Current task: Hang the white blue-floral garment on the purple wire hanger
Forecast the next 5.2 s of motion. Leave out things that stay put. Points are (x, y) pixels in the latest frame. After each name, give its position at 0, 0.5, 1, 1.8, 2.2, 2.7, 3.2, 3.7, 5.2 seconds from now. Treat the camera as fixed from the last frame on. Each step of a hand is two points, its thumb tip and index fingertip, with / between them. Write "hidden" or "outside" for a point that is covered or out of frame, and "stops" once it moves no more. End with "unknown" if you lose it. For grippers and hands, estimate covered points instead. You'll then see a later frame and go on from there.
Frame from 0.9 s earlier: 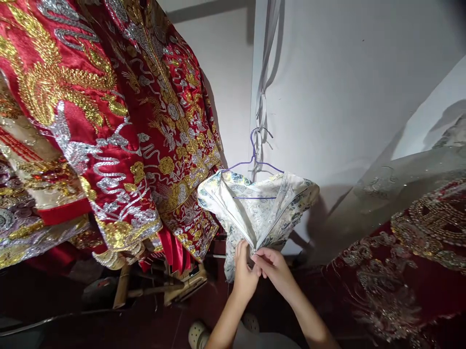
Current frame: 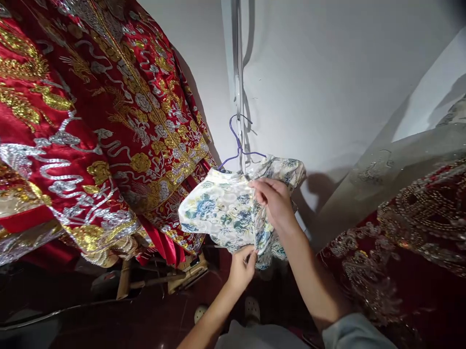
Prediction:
white blue-floral dress: (240, 215) (235, 209) (235, 204) (247, 225) (244, 265) (248, 281) (234, 238) (236, 218) (252, 213)
purple wire hanger: (240, 157) (240, 157) (240, 157) (240, 157) (240, 157) (240, 157) (240, 157) (228, 158) (234, 159)
left hand: (257, 250)/(260, 259) (230, 212)/(230, 202) (233, 172)/(236, 171) unknown
right hand: (254, 180)/(251, 188) (245, 178)/(245, 186) (238, 178)/(243, 185) (246, 240)/(250, 246) (260, 225)/(239, 238) (265, 256)/(256, 263) (242, 177)/(245, 180) (247, 176)/(249, 179) (259, 177)/(263, 178)

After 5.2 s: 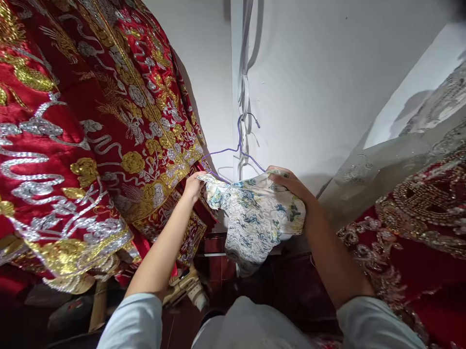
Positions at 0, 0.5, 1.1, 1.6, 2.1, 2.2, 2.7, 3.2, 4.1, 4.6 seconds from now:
white blue-floral dress: (256, 215) (254, 216) (258, 217) (246, 211) (246, 209) (250, 207) (249, 208) (250, 208) (238, 205) (251, 207)
left hand: (204, 178)/(206, 174) (199, 164)/(199, 161) (203, 170)/(203, 166) (191, 173)/(191, 173) (192, 178)/(191, 177) (191, 177)/(190, 176) (188, 177)/(188, 178) (199, 172)/(199, 170) (196, 154)/(198, 154) (217, 154)/(221, 156)
right hand: (267, 177)/(268, 178) (283, 181)/(281, 180) (280, 178)/(276, 173) (285, 179)/(288, 173) (290, 178)/(290, 178) (290, 179)/(289, 178) (289, 181)/(288, 181) (286, 185)/(285, 183) (294, 180)/(292, 183) (289, 177)/(286, 180)

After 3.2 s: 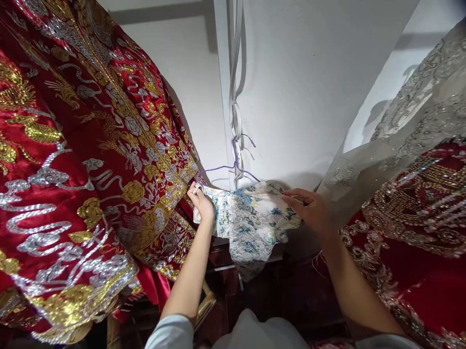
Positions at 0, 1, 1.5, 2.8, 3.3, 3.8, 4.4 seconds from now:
white blue-floral dress: (251, 223) (240, 222) (253, 223) (222, 278) (248, 243) (235, 233) (235, 248)
purple wire hanger: (236, 174) (239, 171) (236, 176) (246, 203) (244, 177) stops
left hand: (197, 190)/(197, 189) (194, 173)/(195, 174) (214, 173)/(219, 175) (247, 210)/(253, 207) (227, 258)/(219, 242) (249, 260)/(242, 247) (218, 259)/(208, 249)
right hand: (283, 198)/(282, 196) (289, 193)/(288, 195) (285, 191)/(282, 194) (305, 228)/(299, 234) (307, 197)/(299, 201) (257, 249)/(256, 254) (247, 252)/(251, 264)

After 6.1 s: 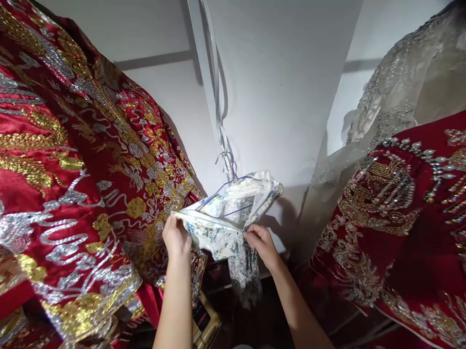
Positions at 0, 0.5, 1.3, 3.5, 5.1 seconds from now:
white blue-floral dress: (234, 233) (262, 249) (249, 277) (257, 247) hidden
left hand: (176, 215)/(179, 213) (232, 234)/(232, 239) (221, 276)/(214, 274) (194, 210)/(190, 208) unknown
right hand: (243, 232)/(249, 240) (259, 237)/(255, 246) (254, 208)/(246, 204) (284, 202)/(278, 196) (306, 284)/(287, 288)

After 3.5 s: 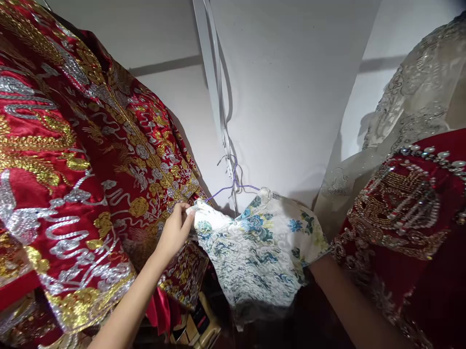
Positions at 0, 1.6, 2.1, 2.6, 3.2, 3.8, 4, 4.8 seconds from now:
white blue-floral dress: (255, 257) hidden hidden (221, 264) (226, 259) (242, 232) (237, 238) (225, 237)
purple wire hanger: (234, 191) hidden hidden (217, 199) stops
right hand: (286, 211)/(281, 204) (305, 304)/(285, 305) (270, 284)/(264, 294) (244, 271)/(251, 294) (242, 268)/(247, 288) (239, 248)/(237, 259) (238, 210)/(235, 221) (238, 226)/(238, 238)

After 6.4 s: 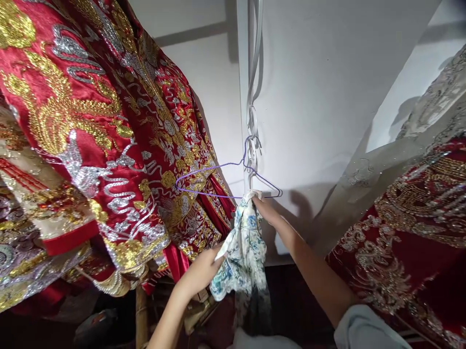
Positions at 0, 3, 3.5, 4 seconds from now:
white blue-floral dress: (244, 257) (263, 241) (242, 229) (241, 225)
purple wire hanger: (241, 173) (272, 162) (256, 173) (256, 173)
right hand: (253, 197)/(249, 198) (323, 187)/(316, 195) (311, 219)/(305, 222) (258, 240)/(264, 252)

